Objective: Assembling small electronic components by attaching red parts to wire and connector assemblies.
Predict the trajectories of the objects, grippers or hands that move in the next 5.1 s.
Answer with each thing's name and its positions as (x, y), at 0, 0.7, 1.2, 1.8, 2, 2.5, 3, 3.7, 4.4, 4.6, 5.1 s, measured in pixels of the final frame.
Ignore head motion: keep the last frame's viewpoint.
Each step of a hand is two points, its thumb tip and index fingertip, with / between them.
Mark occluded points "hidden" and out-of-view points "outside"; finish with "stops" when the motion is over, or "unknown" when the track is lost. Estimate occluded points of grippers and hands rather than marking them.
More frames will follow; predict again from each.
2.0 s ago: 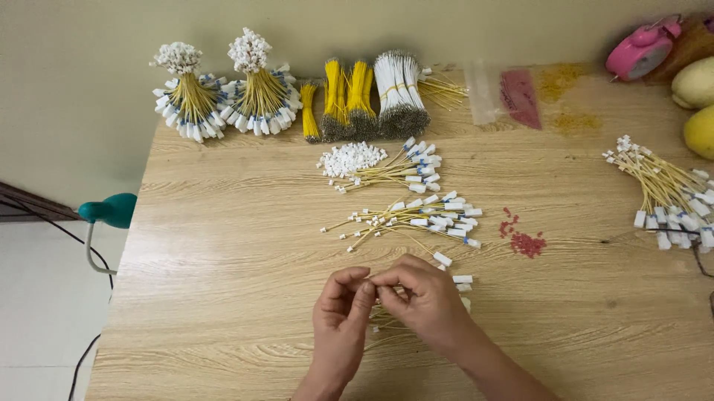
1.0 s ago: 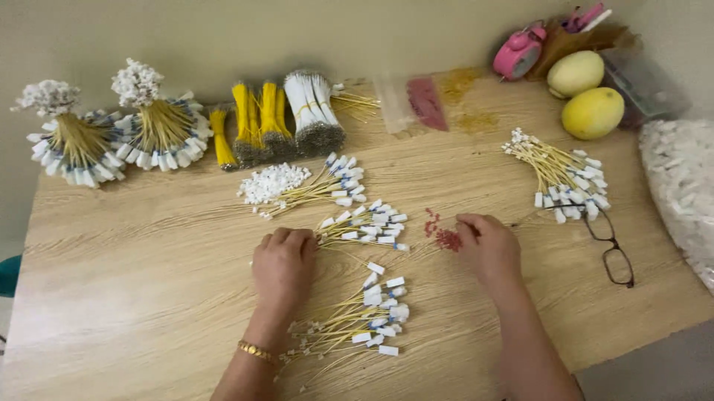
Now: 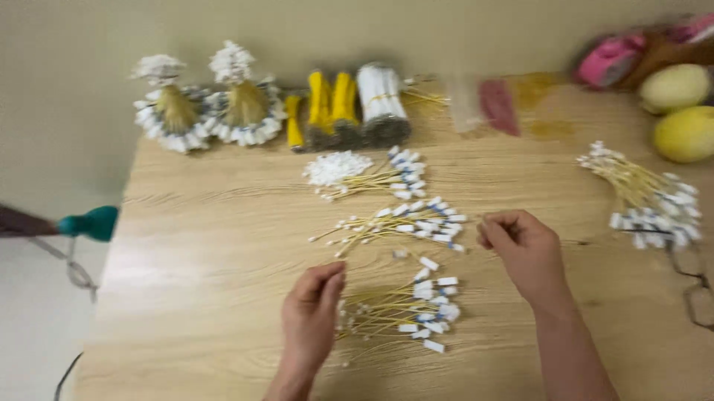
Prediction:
yellow wire with white connectors: (370, 256) (375, 287) (387, 291) (389, 303) (387, 307) hidden hidden hidden hidden hidden hidden
yellow wire with white connectors: hidden hidden hidden hidden hidden hidden hidden (395, 235) (394, 280) (398, 282) (401, 299)
left hand: (340, 279)/(343, 268) (347, 287)/(342, 274) (356, 294)/(351, 278) (357, 303)/(353, 284) (357, 307)/(355, 292) (337, 296)/(331, 292) (373, 227)/(371, 217) (359, 250)/(361, 243) (349, 277)/(352, 277) (349, 282)/(347, 272) (355, 304)/(351, 285)
right hand: (489, 225)/(486, 225) (365, 291)/(363, 282) (367, 295)/(366, 284) (372, 307)/(367, 302) (370, 310)/(367, 305) (486, 218)/(490, 212) (476, 210)/(481, 208) (426, 280)/(420, 271) (389, 303)/(381, 292) (383, 302)/(376, 295) (368, 308)/(366, 299)

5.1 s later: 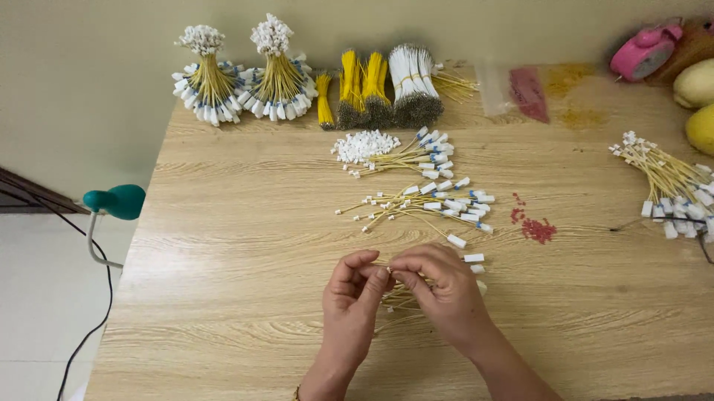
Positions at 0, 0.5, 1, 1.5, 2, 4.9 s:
yellow wire with white connectors: (427, 267) (428, 272) (428, 286) (408, 268) hidden hidden
left hand: (382, 274)/(377, 256) (390, 279)/(386, 260) (389, 287)/(386, 264) (369, 255)/(364, 245) (371, 229)/(364, 226) (219, 339)/(219, 324)
right hand: (396, 274)/(395, 266) (399, 282)/(399, 275) (407, 292)/(401, 287) (408, 267)/(403, 257) (690, 249)/(704, 238) (671, 271)/(679, 256)

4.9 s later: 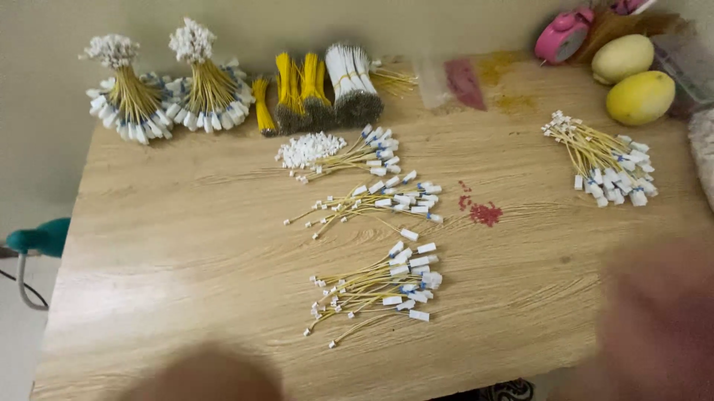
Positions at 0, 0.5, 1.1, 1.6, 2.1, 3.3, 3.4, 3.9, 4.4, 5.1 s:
left hand: (135, 381)/(133, 364) (326, 208)/(323, 197) (330, 206)/(326, 201) (335, 200)/(333, 195) (338, 202)/(334, 197) (335, 202)/(335, 201) (334, 201)/(333, 200) (322, 205)/(322, 200) (321, 200)/(319, 201) (324, 198)/(317, 200)
right hand: (577, 247)/(581, 233) (466, 179)/(472, 175) (466, 179)/(469, 181) (489, 173)/(493, 173) (469, 182)/(473, 181) (467, 183)/(471, 181) (463, 187)/(466, 183) (459, 190)/(465, 190) (467, 185)/(466, 187) (456, 174)/(460, 175)

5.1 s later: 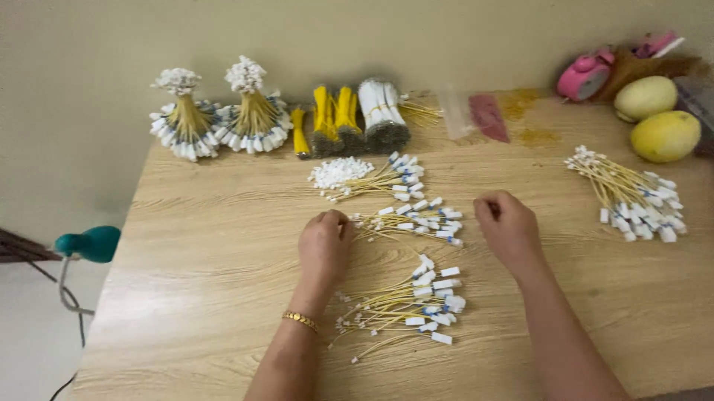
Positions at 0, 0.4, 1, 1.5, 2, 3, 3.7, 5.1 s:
yellow wire with white connectors: hidden (388, 228) (396, 248) (401, 256) (397, 287) hidden hidden hidden
yellow wire with white connectors: hidden hidden hidden hidden hidden (385, 222) (390, 232) (395, 254)
left hand: (349, 223)/(342, 224) (363, 233)/(366, 227) (365, 250)/(360, 231) (367, 256)/(363, 233) (364, 291)/(360, 266) (356, 219)/(353, 220) (347, 237)/(351, 236) (361, 257)/(358, 249)
right hand: (478, 205)/(481, 205) (398, 241)/(394, 235) (375, 253)/(373, 242) (376, 259)/(374, 253) (376, 294)/(368, 290) (513, 220)/(513, 213) (486, 220)/(488, 218) (435, 238)/(433, 234)

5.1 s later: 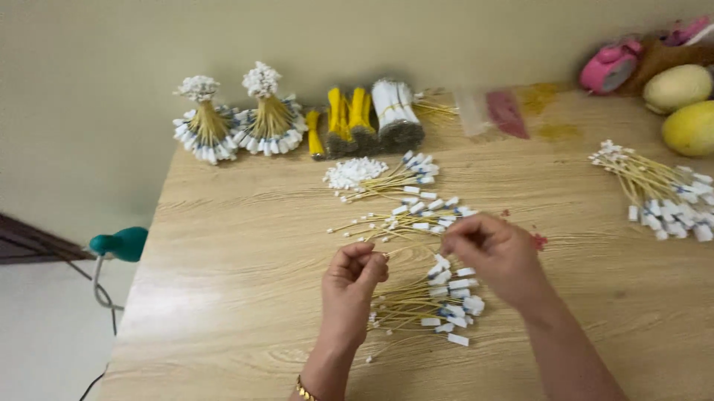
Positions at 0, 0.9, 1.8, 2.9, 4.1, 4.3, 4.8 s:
yellow wire with white connectors: (413, 255) (417, 272) (425, 275) hidden hidden hidden hidden
left hand: (378, 257)/(375, 250) (382, 270)/(375, 255) (382, 274)/(376, 258) (360, 274)/(354, 265) (359, 248)/(359, 242) (363, 247)/(365, 245) (364, 246)/(366, 239)
right hand: (454, 240)/(451, 235) (397, 269)/(400, 261) (396, 279)/(395, 272) (506, 234)/(512, 231) (527, 219)/(520, 212) (524, 218)/(516, 217) (522, 217)/(514, 215)

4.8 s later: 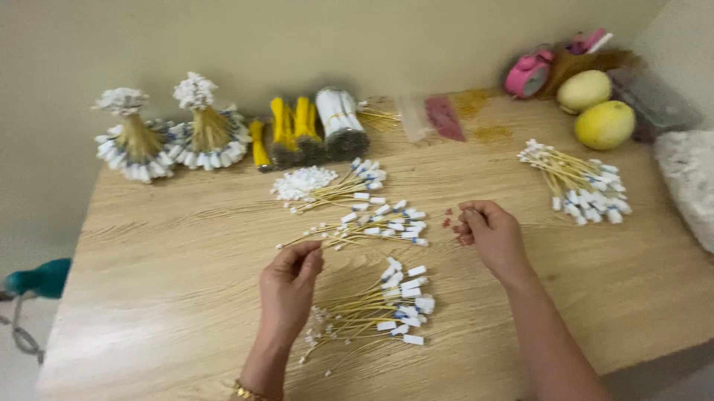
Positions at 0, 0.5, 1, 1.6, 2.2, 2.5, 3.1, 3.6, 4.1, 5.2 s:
yellow wire with white connectors: (357, 250) (365, 269) (372, 283) (375, 288) (363, 299) hidden hidden hidden hidden hidden
yellow wire with white connectors: hidden hidden hidden hidden hidden hidden (349, 206) (346, 201) (341, 226) (370, 284)
left hand: (317, 255)/(319, 247) (331, 270)/(329, 256) (340, 288)/(334, 268) (341, 295)/(334, 271) (328, 294)/(327, 269) (308, 222)/(307, 214) (323, 216)/(320, 212) (322, 212)/(317, 209) (305, 239)/(310, 235) (332, 285)/(328, 269)
right hand: (466, 213)/(460, 211) (378, 266)/(369, 261) (352, 288)/(348, 280) (354, 295)/(348, 290) (340, 306)/(337, 301) (408, 265)/(399, 260) (496, 230)/(499, 228) (484, 223)/(489, 226) (434, 235)/(428, 228) (341, 290)/(337, 281)

